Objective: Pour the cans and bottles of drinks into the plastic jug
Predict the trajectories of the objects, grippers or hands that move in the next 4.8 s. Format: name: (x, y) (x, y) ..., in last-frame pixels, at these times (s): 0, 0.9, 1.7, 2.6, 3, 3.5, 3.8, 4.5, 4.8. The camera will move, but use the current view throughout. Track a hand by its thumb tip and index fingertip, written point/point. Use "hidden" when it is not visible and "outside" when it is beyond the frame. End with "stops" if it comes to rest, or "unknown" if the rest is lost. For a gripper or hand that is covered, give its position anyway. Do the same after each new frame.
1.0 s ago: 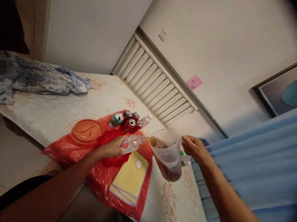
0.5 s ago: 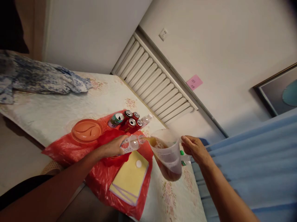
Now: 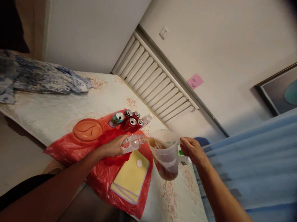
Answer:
clear plastic jug: (165, 155) (147, 138) hidden (130, 134) stops
clear bottle with pink label: (131, 144) (136, 170) (138, 189) (145, 177) (146, 175) (146, 176) (146, 174) (150, 172) (162, 174)
white bottle cap: (140, 163) (140, 163) (140, 163) (167, 161) (170, 166) (167, 166) (166, 164) (167, 164) (181, 168)
left hand: (123, 152)/(131, 142) (123, 185)/(138, 166) (124, 202)/(140, 184) (137, 186)/(146, 175) (139, 181)/(149, 168) stops
right hand: (181, 137)/(185, 148) (171, 134)/(171, 144) unknown

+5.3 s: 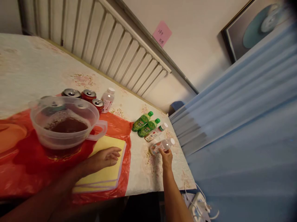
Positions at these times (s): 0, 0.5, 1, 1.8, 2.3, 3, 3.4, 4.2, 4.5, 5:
clear bottle with pink label: (161, 147) (163, 139) (163, 138) (165, 136) (165, 136) (166, 136) (143, 150) stops
clear bottle with yellow label: (107, 101) (107, 101) (107, 101) (107, 101) (107, 101) (107, 101) (107, 101) (106, 100) (109, 104) (131, 133)
white bottle cap: (172, 142) (170, 136) stops
white bottle cap: (111, 90) (111, 90) (111, 90) (111, 90) (111, 90) (111, 90) (111, 90) (109, 92) (113, 98) (115, 117)
left hand: (118, 160)/(121, 152) (117, 161)/(121, 152) (117, 162)/(120, 153) (116, 162)/(120, 154) (117, 161)/(120, 154) (117, 161)/(120, 154) (116, 164)/(120, 155) (102, 175)/(111, 161) (102, 175)/(111, 161) (110, 164)/(111, 143)
right hand: (160, 148)/(162, 148) (160, 142)/(162, 142) (153, 144)/(157, 144) (153, 144)/(157, 143) (153, 144)/(157, 143) (153, 144)/(158, 142) (155, 152)/(157, 151) (109, 94)/(108, 84) (113, 100)/(110, 96) (140, 125)/(137, 121)

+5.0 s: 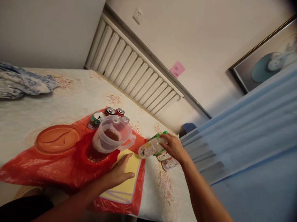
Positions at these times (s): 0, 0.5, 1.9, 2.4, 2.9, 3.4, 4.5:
clear plastic jug: (111, 135) (111, 135) (111, 136) (118, 131) (148, 135) (150, 148) (147, 148)
clear bottle with yellow label: (151, 148) (135, 172) (128, 191) (125, 190) (119, 148) (114, 144) (115, 145)
white bottle cap: (140, 131) (145, 164) (125, 165) stops
left hand: (132, 174)/(132, 155) (131, 187)/(138, 168) (121, 209)/(133, 183) (114, 209)/(130, 181) (117, 159)/(123, 139) (114, 153)/(117, 139) (113, 153)/(117, 139)
right hand: (161, 142)/(158, 137) (142, 169)/(139, 161) (137, 138)/(127, 145) (142, 127)/(144, 137) (171, 128)/(175, 138) (171, 132)/(176, 145) (161, 129)/(168, 138)

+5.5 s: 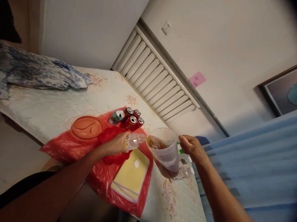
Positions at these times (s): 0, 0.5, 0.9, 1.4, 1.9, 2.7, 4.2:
clear plastic jug: (165, 152) (165, 153) (165, 153) (165, 154) (162, 153) (153, 145) (130, 134)
clear bottle with yellow label: (130, 142) (130, 142) (130, 143) (130, 143) (130, 143) (133, 154) (137, 191)
white bottle cap: (136, 163) (136, 163) (136, 163) (136, 163) (136, 163) hidden (146, 170)
left hand: (130, 150)/(134, 138) (129, 150)/(133, 139) (130, 150)/(133, 139) (129, 151)/(133, 140) (129, 150)/(132, 141) (128, 166)/(138, 147) (132, 209)/(141, 180)
right hand: (178, 136)/(184, 146) (178, 136)/(184, 146) (178, 136)/(183, 146) (177, 136)/(183, 146) (177, 137)/(182, 148) (175, 138)/(177, 147) (144, 173)/(144, 167)

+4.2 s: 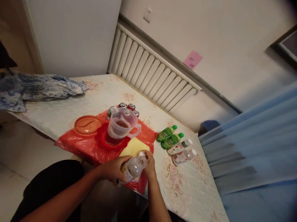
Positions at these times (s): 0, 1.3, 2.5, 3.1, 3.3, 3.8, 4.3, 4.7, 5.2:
clear bottle with yellow label: (131, 170) (146, 195) (154, 181) (180, 178) (191, 179) (192, 170) (190, 167) stops
white bottle cap: (142, 154) (185, 208) (171, 170) (201, 176) (211, 178) (208, 168) (205, 163) stops
left hand: (126, 183)/(136, 162) (144, 209)/(149, 187) (154, 193)/(155, 169) (146, 160)/(143, 152) (138, 156)/(137, 149) stops
right hand: (141, 157)/(141, 152) (171, 197)/(168, 186) (150, 197)/(154, 175) (177, 184)/(181, 177) (188, 180)/(191, 178) (190, 171)/(193, 170) (187, 169)/(190, 168) (182, 170)/(186, 170) (182, 170)/(186, 171)

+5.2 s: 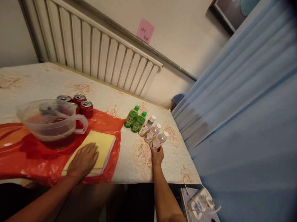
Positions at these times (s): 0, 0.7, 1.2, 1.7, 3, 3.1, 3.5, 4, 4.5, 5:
right hand: (152, 147)/(157, 146) (152, 147)/(156, 146) (153, 147)/(156, 146) (153, 147)/(157, 146) (153, 147)/(157, 145) (153, 147)/(157, 145) (153, 148)/(156, 146) (153, 148)/(157, 146) (152, 154)/(155, 152) (144, 158)/(145, 157)

